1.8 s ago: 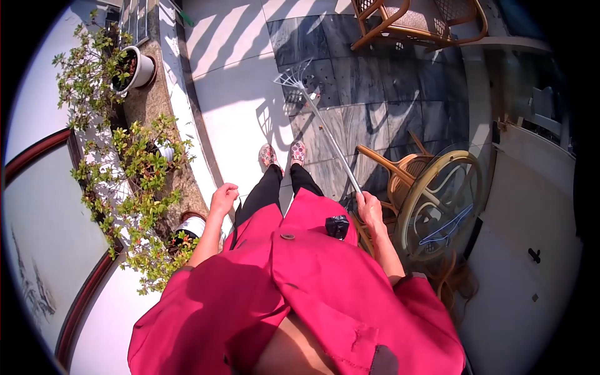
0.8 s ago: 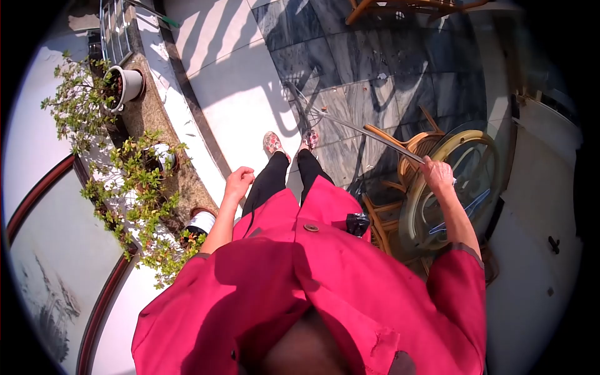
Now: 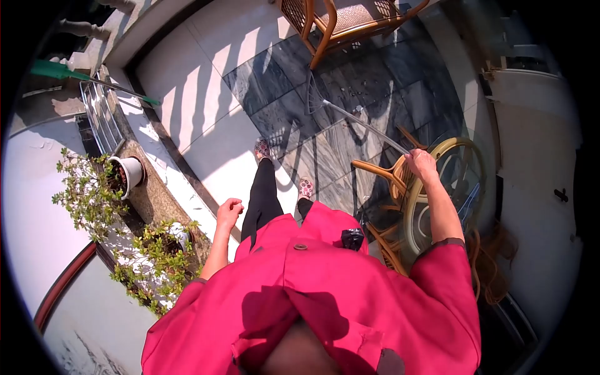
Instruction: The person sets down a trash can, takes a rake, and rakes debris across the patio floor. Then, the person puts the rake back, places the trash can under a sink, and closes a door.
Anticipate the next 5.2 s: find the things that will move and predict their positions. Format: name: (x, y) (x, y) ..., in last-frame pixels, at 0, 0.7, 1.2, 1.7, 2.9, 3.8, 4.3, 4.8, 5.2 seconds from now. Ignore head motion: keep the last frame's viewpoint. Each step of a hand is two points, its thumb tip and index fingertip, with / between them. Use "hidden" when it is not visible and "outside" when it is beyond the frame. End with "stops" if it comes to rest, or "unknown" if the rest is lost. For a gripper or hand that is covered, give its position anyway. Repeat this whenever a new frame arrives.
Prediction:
long-handled metal rake (floor squeegee): (364, 125) (336, 169) (334, 172) (364, 133) (357, 146) (410, 79) (423, 91) (441, 93) (460, 84)
left hand: (239, 205)/(240, 203) (221, 118)/(222, 118) (287, 91)/(284, 92) (302, 91)/(302, 90) (297, 92)/(299, 94) (310, 26)/(308, 28) (353, 22)/(352, 24) (424, 29)/(422, 30) (422, 13)/(419, 14)
right hand: (406, 156)/(412, 157) (336, 236)/(329, 239) (322, 239)/(318, 241) (346, 173)/(341, 178) (352, 193)/(349, 198) (399, 111)/(393, 116) (413, 118)/(408, 124) (436, 115)/(429, 120) (457, 104)/(451, 108)

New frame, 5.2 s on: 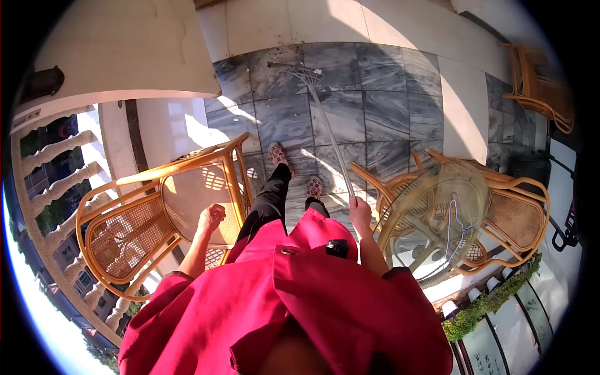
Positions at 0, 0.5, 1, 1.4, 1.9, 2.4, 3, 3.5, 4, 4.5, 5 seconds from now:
long-handled metal rake (floor squeegee): (330, 133) (301, 90) (287, 8) (342, 23) (318, 25) (349, 27) (335, 74) (262, 85) (323, 70) (346, 97) (372, 120)
cream panelled door with dark handle: (127, 49) (127, 49) (127, 49) (127, 49) (127, 49) (127, 49) (127, 49) (115, 81) stops
left hand: (223, 211)/(224, 211) (202, 168)/(204, 167) (206, 166)/(206, 167) (252, 99)/(252, 100) (253, 100)/(253, 104) (226, 121)/(227, 123) (192, 110)/(194, 107) (121, 78)/(127, 74) (153, 146)/(155, 144) (216, 201)/(217, 200) (213, 187)/(215, 185)
right hand: (352, 198)/(353, 203) (337, 152)/(342, 160) (322, 35)/(328, 42) (392, 52)/(397, 56) (375, 42)/(381, 43) (419, 49)/(426, 54) (369, 124)/(372, 136) (336, 99)/(345, 99) (389, 78)/(397, 78) (384, 140)/(389, 149) (396, 178)/(395, 190)

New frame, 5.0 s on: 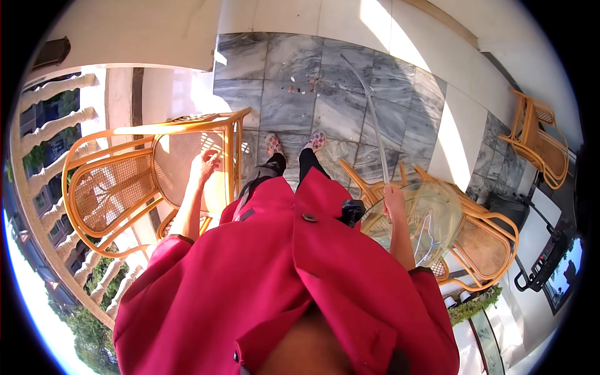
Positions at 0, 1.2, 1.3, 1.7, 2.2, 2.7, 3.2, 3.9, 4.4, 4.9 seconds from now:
long-handled metal rake (floor squeegee): (377, 128) (319, 31) (328, 33) (320, 75) outside (324, 78) (349, 8) outside (299, 22) outside
left hand: (217, 154)/(217, 153) (259, 142)/(260, 143) (293, 143)/(295, 145) (329, 130)/(327, 132) (388, 149)/(386, 148) (420, 164)/(417, 163) (412, 107)/(408, 107) (417, 111)/(414, 111) (419, 138)/(417, 137) (393, 97)/(390, 98)
right hand: (385, 183)/(382, 193) (399, 33)/(409, 36) (399, 22)/(407, 22) (349, 46)/(352, 42) outside (351, 35)/(353, 28) outside outside outside outside

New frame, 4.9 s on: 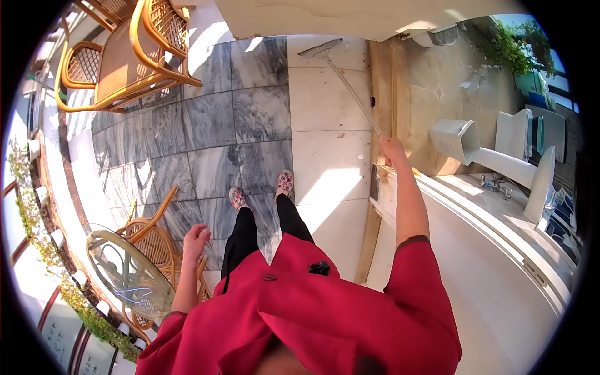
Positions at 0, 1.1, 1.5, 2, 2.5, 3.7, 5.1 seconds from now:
long-handled metal rake (floor squeegee): (352, 92) (358, 189) (307, 209) (330, 266) (331, 221) (322, 169) (330, 71)
left hand: (205, 232)/(206, 228) (161, 176)/(164, 175) (159, 163)/(162, 162) (180, 157)/(181, 154) (199, 149)/(202, 146) (170, 86)/(172, 87) (155, 93)/(158, 94)
right hand: (383, 138)/(387, 154) (346, 263)/(351, 269) (283, 259)/(279, 265) (291, 288)/(283, 290) (308, 211)/(306, 210) (287, 214)/(287, 219) (324, 98)/(317, 106)

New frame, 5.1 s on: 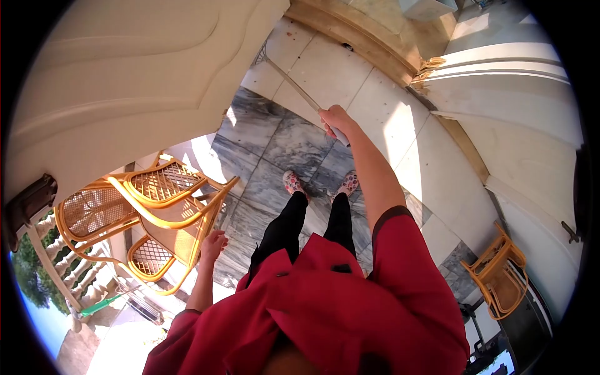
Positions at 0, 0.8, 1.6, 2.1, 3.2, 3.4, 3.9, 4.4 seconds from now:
long-handled metal rake (floor squeegee): (298, 89) (333, 114) (373, 104) (385, 87) (369, 102) (365, 111) (423, 184) (447, 195)
left hand: (223, 236)/(224, 233) (235, 229)/(236, 226) (241, 222)/(243, 219) (245, 225)/(246, 223) (248, 226)/(249, 221) (253, 226)/(253, 221) (280, 218)/(280, 214) (304, 210)/(304, 205)
right hand: (321, 111)/(324, 122) (384, 140)/(392, 150) (430, 122)/(442, 130) (436, 124)/(443, 123) (376, 151)/(378, 152) (376, 157)/(377, 158) (413, 243)/(413, 240) (429, 209)/(426, 212)

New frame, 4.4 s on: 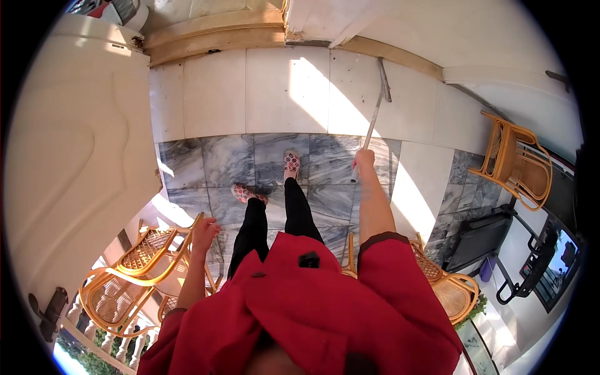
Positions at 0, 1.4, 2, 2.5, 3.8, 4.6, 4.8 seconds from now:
long-handled metal rake (floor squeegee): (373, 122) (269, 203) (240, 122) (231, 110) (197, 139) (224, 122) (221, 112)
left hand: (214, 227)/(216, 222) (182, 250)/(183, 247) (181, 254)/(182, 250) (183, 260)/(184, 257) (192, 265)/(193, 262) (196, 261)/(197, 258) (190, 256)/(191, 253)
right hand: (360, 150)/(357, 155) (307, 248)/(312, 248) (270, 174)/(277, 174) (258, 154)/(265, 157) (230, 185)/(236, 184) (259, 162)/(267, 165) (256, 154)/(265, 156)

